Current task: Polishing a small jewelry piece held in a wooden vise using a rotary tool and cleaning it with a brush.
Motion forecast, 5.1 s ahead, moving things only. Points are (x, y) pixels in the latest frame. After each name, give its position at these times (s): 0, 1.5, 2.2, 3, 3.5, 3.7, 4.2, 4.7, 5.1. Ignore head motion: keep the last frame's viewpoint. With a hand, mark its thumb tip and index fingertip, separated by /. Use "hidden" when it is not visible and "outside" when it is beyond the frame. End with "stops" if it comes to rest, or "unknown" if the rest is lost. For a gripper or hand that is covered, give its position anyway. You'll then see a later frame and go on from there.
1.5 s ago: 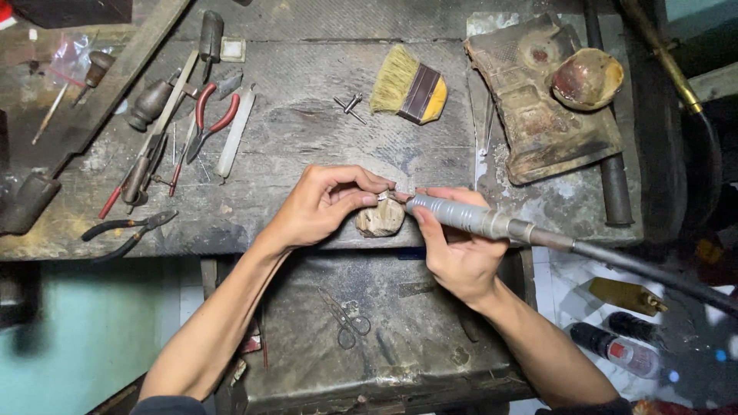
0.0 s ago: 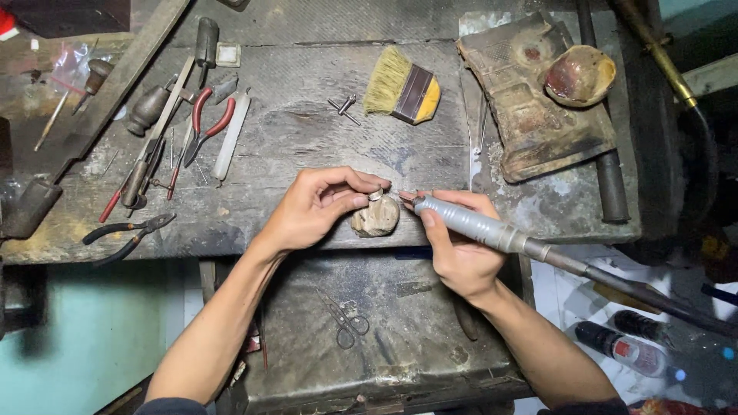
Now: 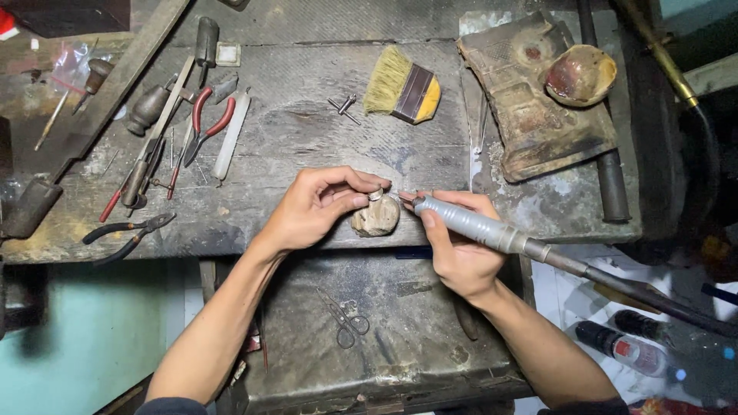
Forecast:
silver rotary tool handpiece: (470, 225) (447, 248) (479, 207) (466, 218) (460, 223) (456, 225) (453, 226) (451, 226) (460, 230)
small silver ring: (376, 195) (335, 186) (335, 186) (380, 195) stops
white wax stick: (232, 136) (356, 198) (212, 143) stops
left hand: (370, 201)/(376, 192) (340, 225)/(345, 215) (322, 196)/(324, 167) (371, 198)/(380, 191) (372, 198)/(378, 195) stops
right hand: (430, 212)/(442, 199) (404, 243)/(414, 222) (458, 205)/(477, 182) (434, 209)/(453, 201) (428, 213)/(446, 208) (426, 214)/(443, 206) (410, 212)/(425, 204) (404, 212)/(418, 204) (417, 214)/(429, 206)

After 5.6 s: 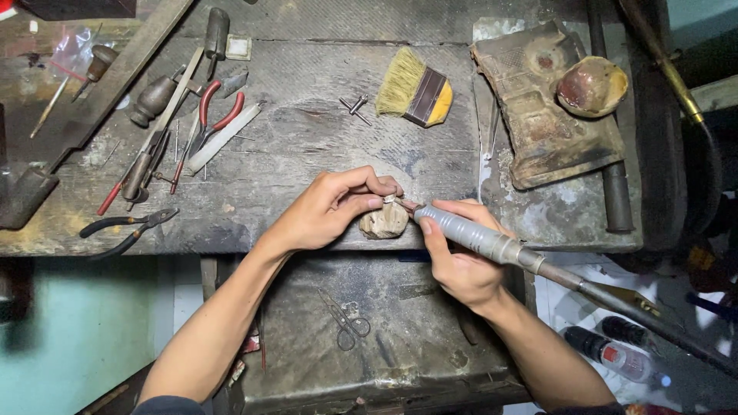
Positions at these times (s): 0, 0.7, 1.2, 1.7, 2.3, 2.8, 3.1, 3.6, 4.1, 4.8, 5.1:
silver rotary tool handpiece: (467, 233) (463, 231) (485, 241) (479, 234) (479, 229) (491, 212) (499, 203) (492, 205) (485, 204) (478, 216) (478, 227)
small silver ring: (390, 198) (387, 201) (383, 188) (366, 178) (364, 178) (369, 180) (369, 180) (366, 181) (370, 182) (389, 194) (390, 198)
left hand: (384, 201)/(386, 199) (383, 205)/(384, 203) (375, 195)/(390, 178) (359, 166)/(371, 166) (356, 163)/(368, 169) (362, 169)/(369, 168) (360, 169)/(367, 168) (359, 167)/(366, 173) (362, 172)/(370, 169) (388, 208)/(393, 179) (383, 205)/(389, 195)
right hand: (426, 217)/(438, 207) (416, 214)/(427, 206) (453, 219)/(464, 207) (452, 216)/(464, 200) (443, 210)/(461, 191) (467, 207)/(506, 185) (489, 200)/(504, 182) (481, 201)/(494, 186) (472, 201)/(483, 187) (454, 210)/(467, 197) (456, 217)/(481, 213)

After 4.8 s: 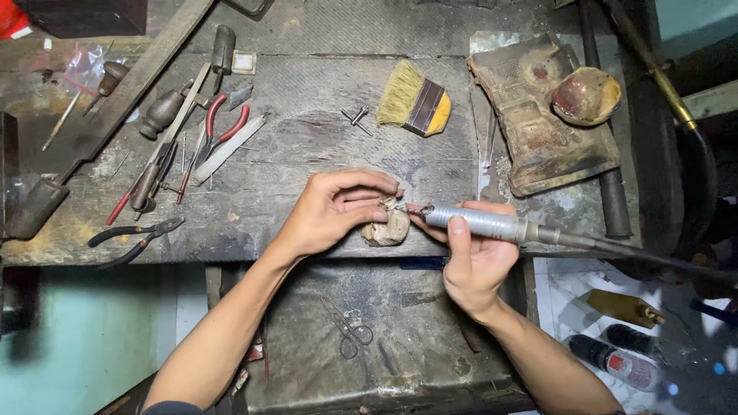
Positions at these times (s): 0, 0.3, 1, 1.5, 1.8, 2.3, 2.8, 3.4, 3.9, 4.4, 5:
silver rotary tool handpiece: (477, 224) (477, 234) (469, 231) (470, 228) (473, 229) (525, 181) (546, 125) stops
small silver ring: (390, 203) (391, 206) (391, 207) (392, 207) (392, 206) (389, 203) (366, 178) (355, 173) (339, 162) (344, 165) (345, 166)
wide brush with yellow stub handle: (415, 101) (415, 101) (415, 101) (415, 101) (415, 101) (415, 101) (415, 101) (418, 91) (395, 161) (435, 221) (447, 181)
left hand: (389, 216)/(394, 188) (384, 213)/(390, 203) (386, 213)/(390, 205) (386, 213)/(390, 206) (386, 214)/(390, 204) (383, 213)/(392, 189) (363, 190)/(363, 161) (353, 184)/(349, 158) (334, 170)/(330, 150) (340, 173)/(336, 151) (342, 175)/(338, 155)
right hand: (454, 217)/(467, 205) (456, 224)/(480, 220) (435, 224)/(455, 217) (431, 218)/(449, 213) (436, 219)/(455, 215) (512, 174)/(499, 169) (427, 120)/(461, 80) (411, 123)/(444, 76) (429, 173)/(384, 167) (470, 235)/(424, 220) (493, 198)/(448, 170)

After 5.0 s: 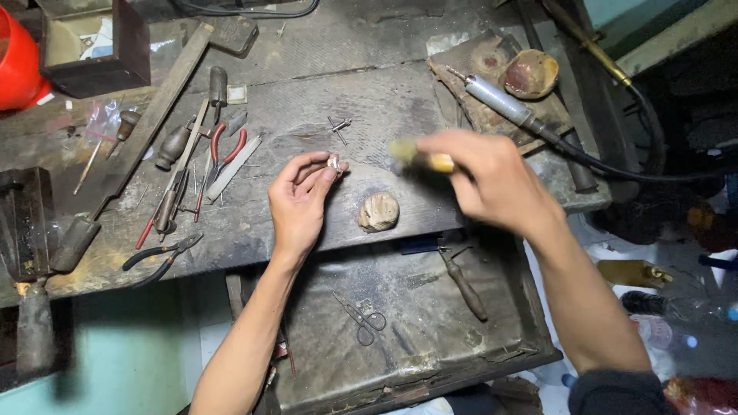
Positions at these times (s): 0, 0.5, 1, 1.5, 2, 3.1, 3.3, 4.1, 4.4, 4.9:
small silver ring: (334, 163) (337, 164) (332, 163) (337, 163) (340, 165) (339, 166) (328, 162) (274, 154) (274, 154) (247, 152)
wide brush with yellow stub handle: (420, 157) (432, 231) (414, 109) (402, 102) (438, 196) (425, 229) (385, 259) (318, 206) (295, 188) (287, 138)
left hand: (333, 170)/(327, 154) (335, 171)/(329, 154) (331, 169)/(324, 152) (336, 171)/(328, 153) (338, 173)/(332, 155) (338, 172)/(329, 154) (327, 169)/(319, 152) (273, 160)/(263, 151) (275, 159)/(264, 151) (244, 161)/(232, 155)
right hand: (461, 166)/(418, 147) (472, 233)/(428, 222) (446, 127)/(419, 106) (429, 113)/(402, 94) (486, 208)/(430, 188) (453, 253)/(419, 230) (407, 276)/(367, 251) (316, 200)/(299, 180) (336, 213)/(300, 191) (320, 149)/(304, 148)

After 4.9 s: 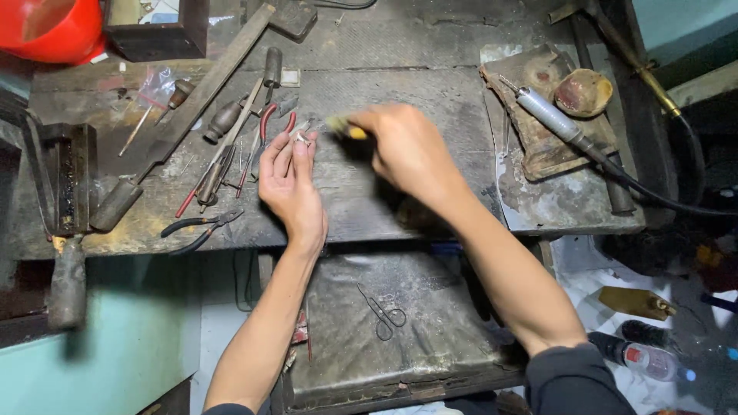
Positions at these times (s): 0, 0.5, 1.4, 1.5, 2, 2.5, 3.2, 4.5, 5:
small silver ring: (302, 136) (304, 138) (393, 257) (402, 269) (399, 258) (400, 282) (402, 285) (396, 289) (395, 289)
wide brush with yellow stub handle: (346, 127) (352, 221) (430, 270) (452, 261) (440, 259) (413, 198) (424, 217) hidden (378, 149)
left hand: (300, 144)/(286, 137) (302, 146)/(287, 136) (402, 274)/(405, 255) (395, 273)/(399, 253) (398, 264)/(400, 243) (411, 293)/(406, 270) (410, 296)/(408, 277) (405, 295)/(404, 281) (402, 296)/(401, 284)
right hand: (377, 142)/(361, 138) (386, 233)/(377, 226) (448, 285)/(454, 254) (470, 276)/(479, 252) (462, 273)/(463, 245) (466, 212)/(435, 204) (450, 243)/(411, 222) (450, 169)/(457, 154) (387, 181)/(367, 145)

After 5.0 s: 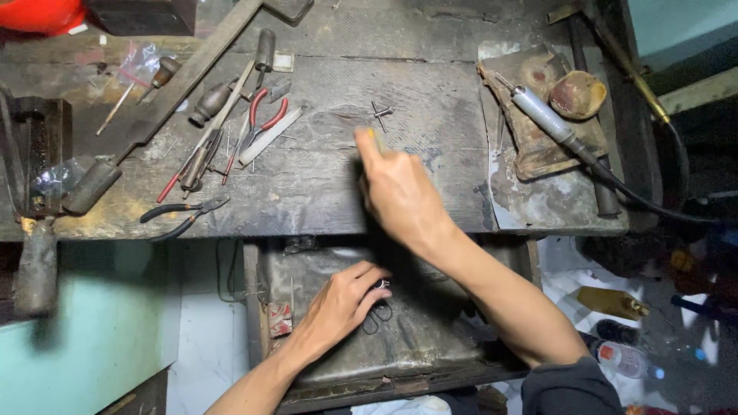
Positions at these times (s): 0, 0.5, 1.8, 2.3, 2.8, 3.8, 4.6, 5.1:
silver rotary tool handpiece: (542, 116) (542, 116) (542, 116) (542, 116) (542, 116) (542, 116) (535, 112) (534, 194)
small silver ring: (382, 284) (381, 286) hidden hidden hidden (412, 220) (408, 167) (413, 166)
wide brush with yellow stub handle: (371, 141) (340, 171) (370, 234) (439, 287) (416, 272) (452, 101) (428, 52) (428, 52)
left hand: (389, 291)/(388, 279) (389, 291)/(387, 280) (386, 292)/(380, 292) (397, 312)/(412, 302) (381, 273)/(380, 281) (420, 225)/(414, 209) (409, 173)/(401, 132) (404, 175)/(413, 157)
right hand: (379, 174)/(360, 136) (369, 193)/(338, 175) (404, 274)/(366, 229) (441, 292)/(443, 278) (415, 275)/(419, 266) (456, 93)/(476, 74) (520, 108)/(536, 98) (513, 186)/(541, 189)

